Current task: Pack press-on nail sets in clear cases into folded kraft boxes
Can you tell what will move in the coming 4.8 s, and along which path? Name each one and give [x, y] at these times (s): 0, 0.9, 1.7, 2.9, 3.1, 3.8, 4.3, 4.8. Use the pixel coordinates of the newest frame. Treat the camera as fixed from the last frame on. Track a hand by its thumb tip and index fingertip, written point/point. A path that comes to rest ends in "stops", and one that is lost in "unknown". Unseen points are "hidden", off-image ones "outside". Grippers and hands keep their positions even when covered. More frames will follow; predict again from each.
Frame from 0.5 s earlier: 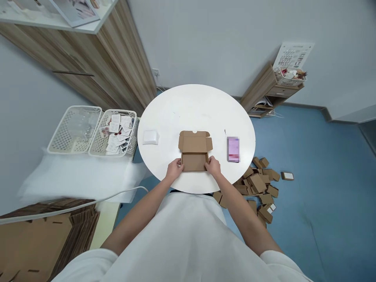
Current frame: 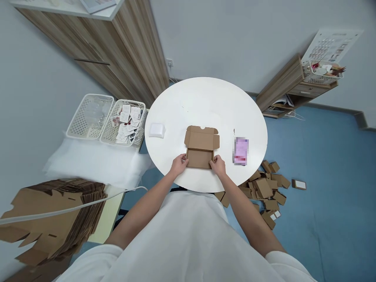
white foam-wrapped nail case: [156, 130] [156, 130] [156, 130] [187, 141] [201, 149] [202, 154] stops
left hand: [187, 161]/[187, 155] [190, 160]/[190, 151] [151, 135]/[144, 132] [180, 144]/[177, 136] [194, 151]/[192, 144] [197, 161]/[197, 153] [198, 163]/[199, 157] [189, 142]/[187, 138]
right hand: [212, 162]/[214, 162] [214, 160]/[215, 157] [170, 136]/[170, 137] [191, 146]/[194, 142] [205, 154]/[208, 151] [208, 160]/[208, 156] [208, 160]/[206, 158] [221, 147]/[221, 147]

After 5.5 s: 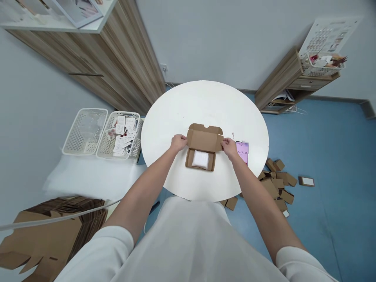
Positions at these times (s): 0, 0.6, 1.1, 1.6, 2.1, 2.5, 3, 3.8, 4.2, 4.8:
brown kraft mailer box: [203, 147] [200, 149] [196, 158] [195, 164] [196, 165] [196, 165] [198, 164] [201, 168] stops
left hand: [187, 143]/[187, 142] [186, 150]/[188, 139] [180, 149]/[185, 146] [183, 158]/[185, 154] [185, 170]/[183, 157] [183, 170]/[183, 160] [183, 169]/[187, 166] [191, 168]/[188, 159] stops
right hand: [221, 143]/[221, 141] [215, 151]/[218, 141] [214, 160]/[212, 150] [215, 164]/[210, 160] [207, 177]/[210, 164] [207, 182]/[212, 165] [211, 175]/[212, 165] [217, 166]/[218, 173] [216, 166]/[214, 161] [217, 165]/[214, 166]

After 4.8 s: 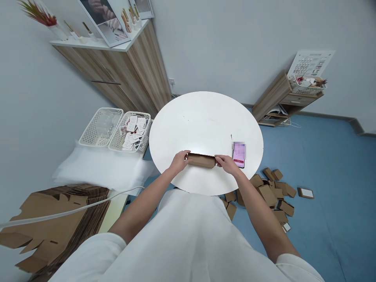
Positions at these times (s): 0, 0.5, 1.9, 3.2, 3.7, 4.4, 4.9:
brown kraft mailer box: [201, 161] [201, 161] [202, 163] [207, 169] [204, 166] [268, 199] [277, 194]
left hand: [191, 160]/[191, 153] [189, 160]/[192, 153] [193, 167]/[190, 163] [190, 166]/[186, 159] [191, 163]/[189, 158] [294, 201]/[286, 190] [277, 197]/[275, 185]
right hand: [217, 158]/[213, 160] [216, 160]/[213, 156] [213, 168]/[214, 165] [213, 172]/[217, 168] [212, 169]/[213, 166] [299, 222]/[305, 222] [286, 222]/[293, 219]

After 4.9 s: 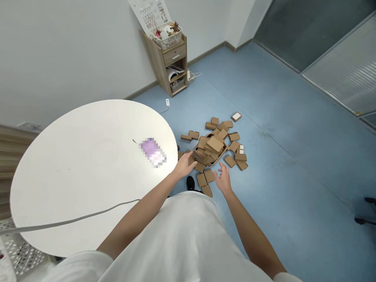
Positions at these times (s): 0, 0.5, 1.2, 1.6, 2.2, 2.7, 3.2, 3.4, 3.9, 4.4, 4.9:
card of reddish press-on nails: hidden hidden hidden hidden hidden outside outside outside outside outside [30, 259]
left hand: [197, 162]/[193, 152] [135, 197]/[137, 189] [81, 253]/[86, 242] [53, 271]/[58, 262] outside outside outside outside outside outside [11, 275]/[27, 260]
right hand: [215, 171]/[219, 162] [163, 195]/[162, 188] [91, 234]/[94, 226] [69, 242]/[73, 236] outside outside outside outside outside outside [48, 262]/[41, 232]

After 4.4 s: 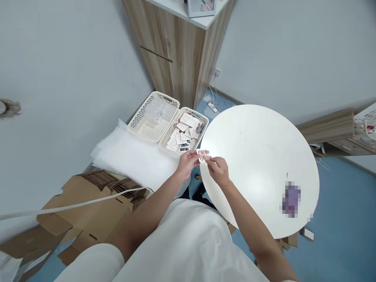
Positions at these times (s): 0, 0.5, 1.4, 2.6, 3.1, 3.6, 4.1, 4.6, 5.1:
card of reddish press-on nails: [204, 155] [245, 186] [269, 211] [223, 159] [212, 145] stops
left hand: [200, 155]/[199, 153] [242, 186]/[238, 181] [266, 214]/[262, 198] [219, 167]/[220, 153] [206, 149]/[209, 140] [205, 149]/[209, 139] [208, 149]/[207, 139] [209, 150]/[208, 140] [211, 155]/[208, 145]
right hand: [209, 164]/[205, 162] [250, 201]/[259, 182] [274, 224]/[275, 203] [226, 168]/[227, 155] [214, 152]/[217, 142] [215, 152]/[217, 142] [217, 153]/[221, 143] [216, 153]/[220, 144] [224, 163]/[226, 156]

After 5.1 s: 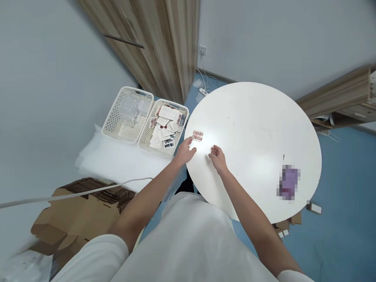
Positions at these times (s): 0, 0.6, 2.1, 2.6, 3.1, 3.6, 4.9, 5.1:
clear plastic case: hidden hidden [129, 121] [124, 118] [150, 136] [238, 191] [259, 205] [263, 210]
left hand: [195, 149]/[191, 137] [177, 181]/[171, 169] [131, 123]/[124, 116] [120, 122]/[115, 115] [145, 143]/[139, 131] [234, 189]/[230, 173] [250, 204]/[247, 196] [260, 217]/[259, 206]
right hand: [210, 155]/[213, 146] [202, 173]/[198, 166] [128, 128]/[131, 120] [128, 121]/[132, 112] [158, 133]/[164, 133] [252, 196]/[250, 192] [267, 214]/[264, 208] [268, 214]/[267, 209]

